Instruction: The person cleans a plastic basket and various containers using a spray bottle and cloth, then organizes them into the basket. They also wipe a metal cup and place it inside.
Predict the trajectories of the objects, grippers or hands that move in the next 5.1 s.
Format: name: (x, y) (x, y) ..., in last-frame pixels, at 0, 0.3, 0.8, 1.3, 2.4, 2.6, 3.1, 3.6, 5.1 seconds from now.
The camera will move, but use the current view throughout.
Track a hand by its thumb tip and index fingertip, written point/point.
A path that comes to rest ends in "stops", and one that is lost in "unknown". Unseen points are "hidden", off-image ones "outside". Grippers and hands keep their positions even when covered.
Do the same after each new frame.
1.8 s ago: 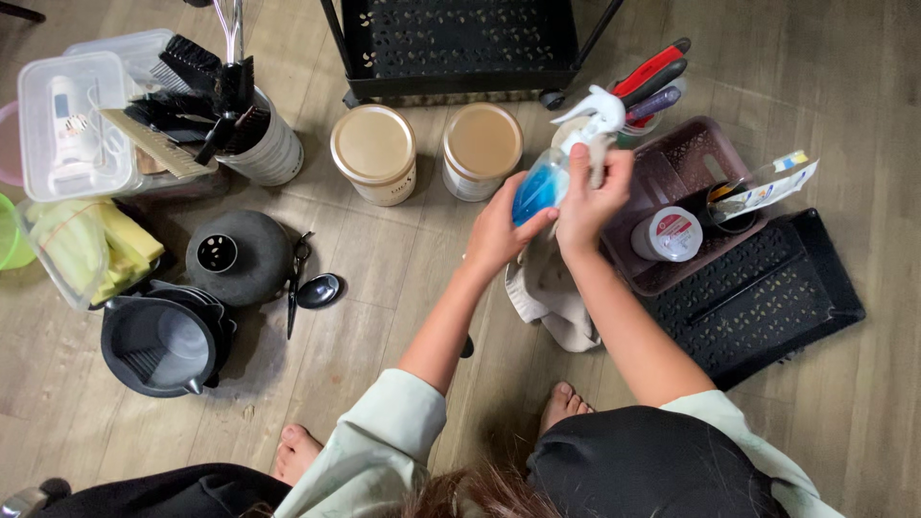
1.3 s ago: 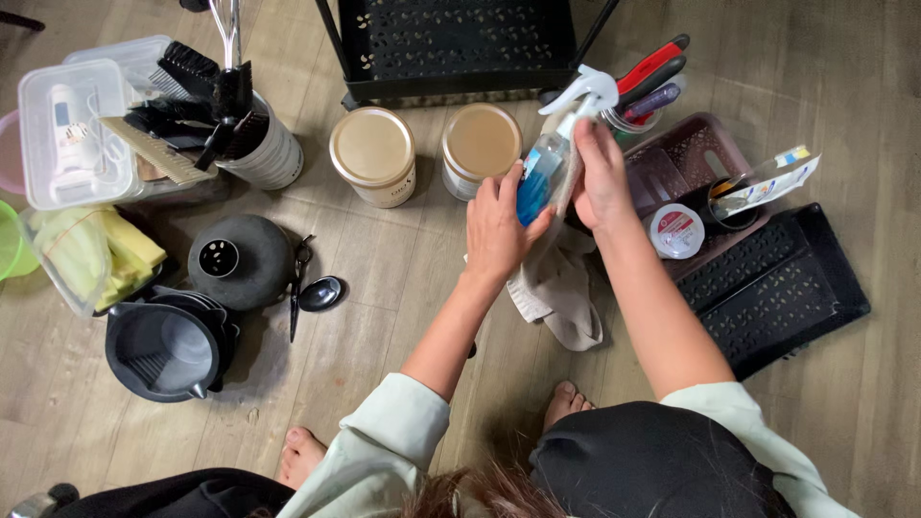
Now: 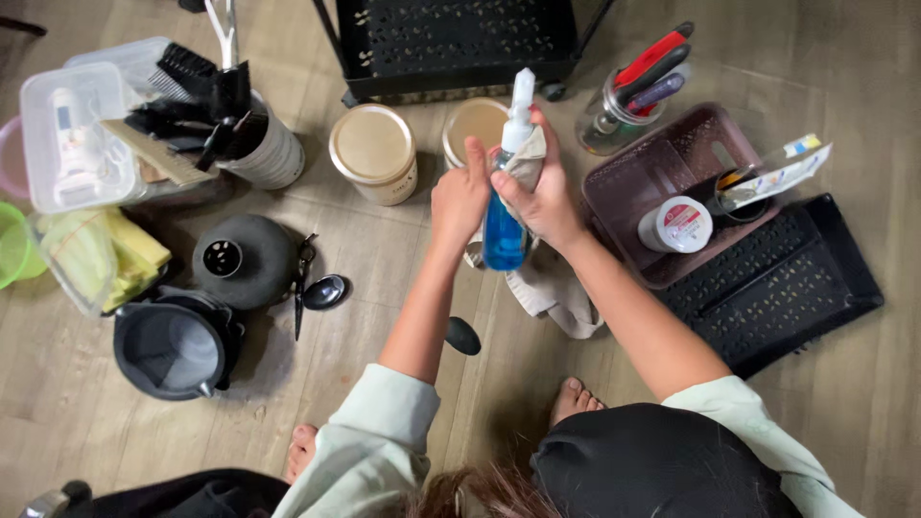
blue spray bottle with white trigger: (509, 194) (510, 169) (444, 145) (530, 184) (441, 186) stops
beige cloth: (551, 281) (535, 274) (513, 273) (521, 290) (568, 260) (593, 264) (602, 262) (588, 266) (469, 271)
white jar with red label: (678, 226) (678, 226) (678, 226) (678, 226) (678, 226) (678, 226) (723, 208) (517, 236) hidden
left hand: (474, 143)/(482, 195) (460, 129)/(434, 139) (442, 86)/(445, 75) (562, 165)/(539, 128) (630, 207)/(636, 172) (662, 237)/(677, 181) (711, 240)/(727, 167) (533, 272)/(493, 215) (399, 252)/(364, 234)
right hand: (499, 175)/(533, 109) (489, 172)/(526, 86) (453, 199)/(482, 140) (523, 251)/(528, 156) (697, 249)/(679, 223) (741, 265)/(723, 243) (776, 271)/(755, 249) (668, 242)/(621, 228) (350, 241)/(363, 232)

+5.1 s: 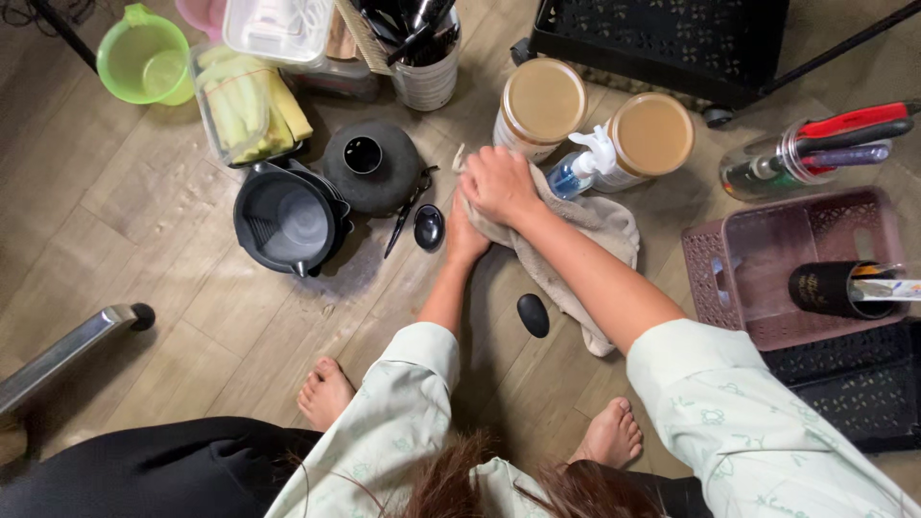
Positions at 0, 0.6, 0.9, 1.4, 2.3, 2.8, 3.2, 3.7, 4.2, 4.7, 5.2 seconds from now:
beige cloth: (561, 252) (524, 232) (505, 230) (504, 230) (511, 254) (516, 265) (505, 258) (602, 302) (612, 268) (629, 267) (632, 293)
white jar with red label: hidden hidden (454, 118) (433, 96) (492, 144) (497, 134) (463, 137) (480, 145) stops
black cup holding packets: (835, 288) (835, 288) (835, 288) (835, 288) (835, 288) (835, 288) (835, 288) (835, 288) (863, 275) (860, 282) (787, 147)
mauve plastic basket: (799, 270) (799, 270) (799, 270) (799, 270) (799, 270) (799, 270) (799, 270) (799, 270) (799, 270) (799, 270) (824, 257)
left hand: (500, 207)/(476, 177) (488, 195)/(459, 156) (459, 153)/(427, 122) (466, 131)/(407, 78) (513, 179)/(487, 108) (533, 141)/(496, 95) (501, 152)/(462, 105) (673, 227)/(686, 211) (829, 287)/(878, 255) (836, 286)/(846, 272) (760, 178)/(759, 158)
right hand: (465, 178)/(478, 174) (489, 103)/(492, 130) (488, 124)/(481, 131) (535, 151)/(521, 162) (516, 120)/(488, 117) (507, 134)/(479, 129) (493, 167)/(477, 182) (734, 236)/(712, 240) (819, 301)/(797, 283) (827, 311)/(812, 298) (713, 285)/(751, 272)

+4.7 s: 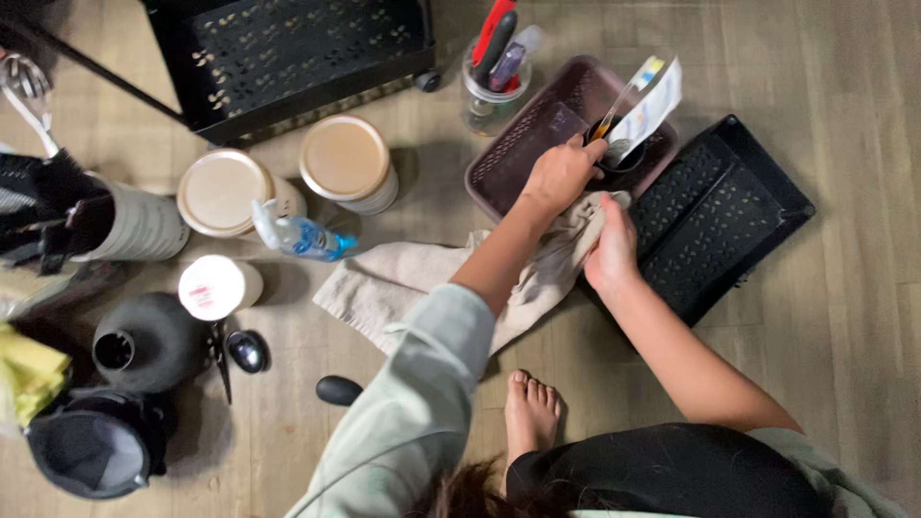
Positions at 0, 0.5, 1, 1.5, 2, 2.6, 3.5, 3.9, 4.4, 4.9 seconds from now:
beige cloth: (432, 281) (421, 325) (398, 334) (376, 385) (332, 401) outside (134, 513) (175, 463) (158, 464) (169, 480)
black cup holding packets: (616, 151) (413, 128) (414, 155) (389, 165) stops
mauve plastic basket: (561, 141) (569, 155) (550, 159) (523, 180) (518, 218) (377, 286) (385, 263) (394, 292) (371, 310) (371, 312)
left hand: (598, 171)/(596, 154) (424, 163)/(404, 151) (428, 183)/(405, 164) (432, 342)/(432, 325) (269, 381)/(256, 370) (311, 371)/(306, 348) (321, 319)/(278, 278) (295, 318)/(277, 283) (279, 328)/(255, 282) (273, 313)/(261, 280)
right hand: (608, 197)/(593, 192) (504, 247)/(523, 213) (497, 241)/(513, 217) (433, 263)/(440, 240) (435, 276)/(448, 238) (353, 343)/(365, 350) (358, 267)/(354, 254) (301, 283)/(265, 262) (365, 268)/(346, 254) (406, 265)/(411, 257)

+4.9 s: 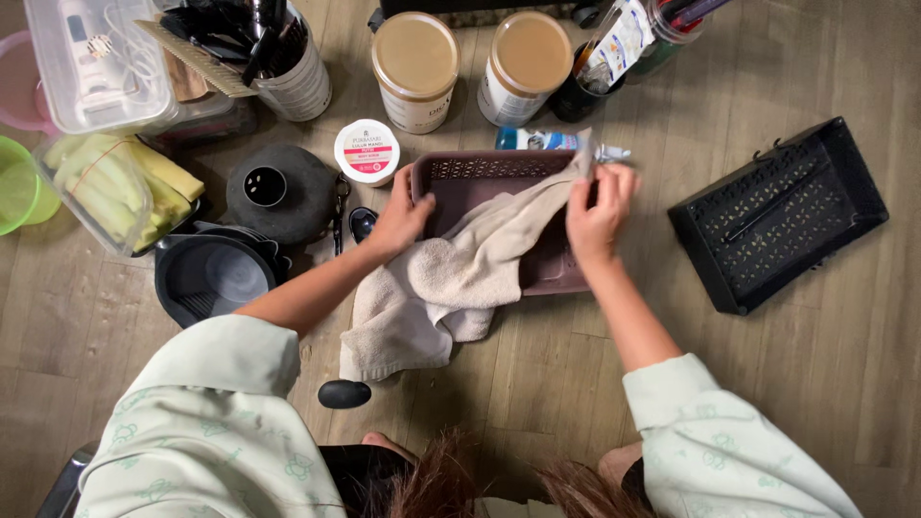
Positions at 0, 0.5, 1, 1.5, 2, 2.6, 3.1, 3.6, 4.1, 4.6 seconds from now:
blue spray bottle with white trigger: (550, 141) (550, 141) (562, 140) (602, 112) stops
beige cloth: (446, 273) (436, 290) (440, 288) (440, 288) (436, 294) (457, 295) (435, 304) (433, 298) (427, 305) (441, 312)
mauve plastic basket: (507, 223) (505, 210) (505, 212) (499, 213) (499, 213) (503, 216) (510, 201) (503, 203) (501, 201) (508, 192)
left hand: (428, 194)/(416, 162) (424, 177)/(421, 156) (424, 174)/(415, 156) (458, 279)/(440, 239) (462, 287)/(458, 275) (429, 208)/(409, 179) (428, 185)/(420, 152) (423, 176)/(417, 146) stops
right hand: (578, 180)/(586, 174) (471, 209)/(459, 189) (611, 155)/(621, 131) (621, 92)/(624, 76) (529, 153)/(538, 141) (522, 188)/(533, 184) (457, 200)/(453, 183) (489, 207)/(498, 196) (437, 228)/(428, 198) (493, 252)/(487, 257)

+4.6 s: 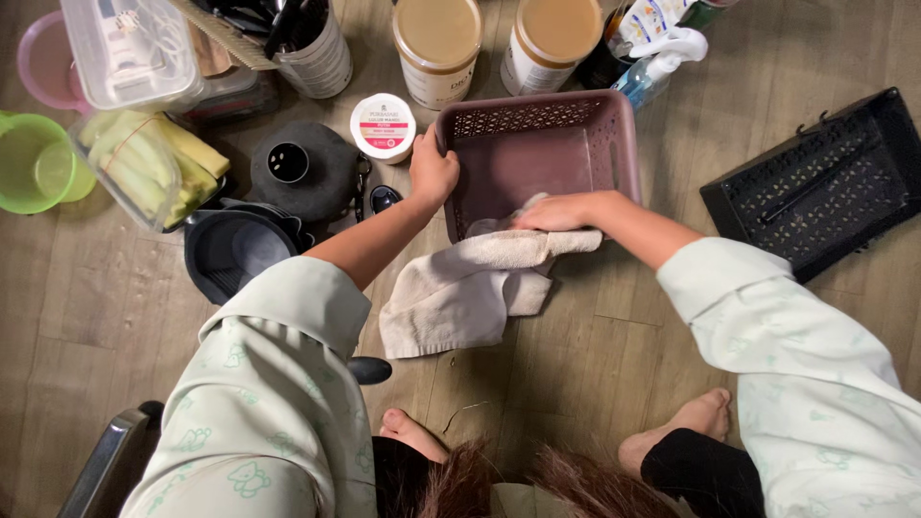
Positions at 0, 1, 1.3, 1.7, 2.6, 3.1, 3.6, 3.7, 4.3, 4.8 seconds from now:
beige cloth: (468, 285) (466, 277) (472, 275) (475, 272) (465, 281) (464, 283) (458, 296) (467, 292) (518, 294) (553, 285)
mauve plastic basket: (537, 165) (544, 168) (544, 170) (530, 178) (526, 185) (525, 184) (528, 181) (536, 178) (532, 179) (511, 183)
left hand: (449, 151)/(440, 120) (488, 158)/(502, 117) (481, 158)/(488, 121) (480, 133)/(510, 93) (492, 125)/(533, 100) (492, 123)/(533, 96) (493, 119)/(536, 93) (495, 119)/(538, 92) (530, 267)/(520, 234) (507, 256)/(523, 246)
right hand: (521, 228)/(514, 233) (515, 198)/(523, 177) (529, 169)/(560, 140) (545, 177)/(552, 155) (538, 203)/(554, 172) (541, 235)/(543, 232) (454, 254)/(469, 245) (486, 265)/(495, 244) (609, 220)/(613, 213) (593, 169)/(600, 162)

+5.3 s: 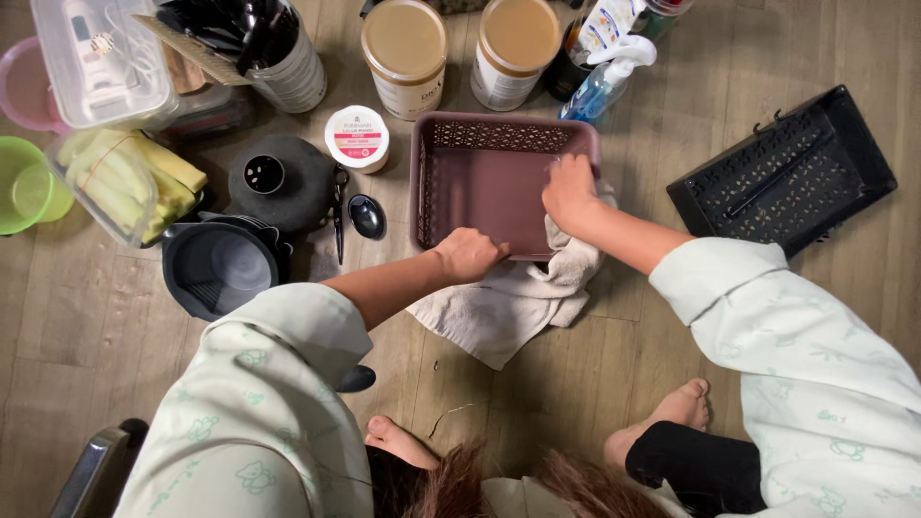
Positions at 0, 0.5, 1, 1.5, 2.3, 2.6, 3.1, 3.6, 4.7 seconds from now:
beige cloth: (515, 292) (519, 291) (517, 293) (510, 294) (502, 291) (492, 298) (487, 295) (482, 289) (508, 281)
mauve plastic basket: (504, 187) (505, 185) (507, 189) (509, 185) (514, 179) (518, 181) (519, 187) (528, 193) (503, 199)
left hand: (490, 257)/(501, 252) (490, 254)/(505, 245) (498, 258)/(511, 249) (504, 252)/(504, 246) (426, 187)/(451, 211) (420, 179)/(448, 205) (414, 192)/(429, 183) (429, 221)/(434, 203) (427, 163)/(424, 138)
right hand: (551, 198)/(552, 192) (554, 196)/(554, 180) (555, 201)/(555, 192) (552, 246)/(557, 242) (531, 240)/(541, 234) (474, 232)/(482, 237) (430, 218)/(430, 199) (441, 163)/(438, 152) (576, 143)/(570, 126)

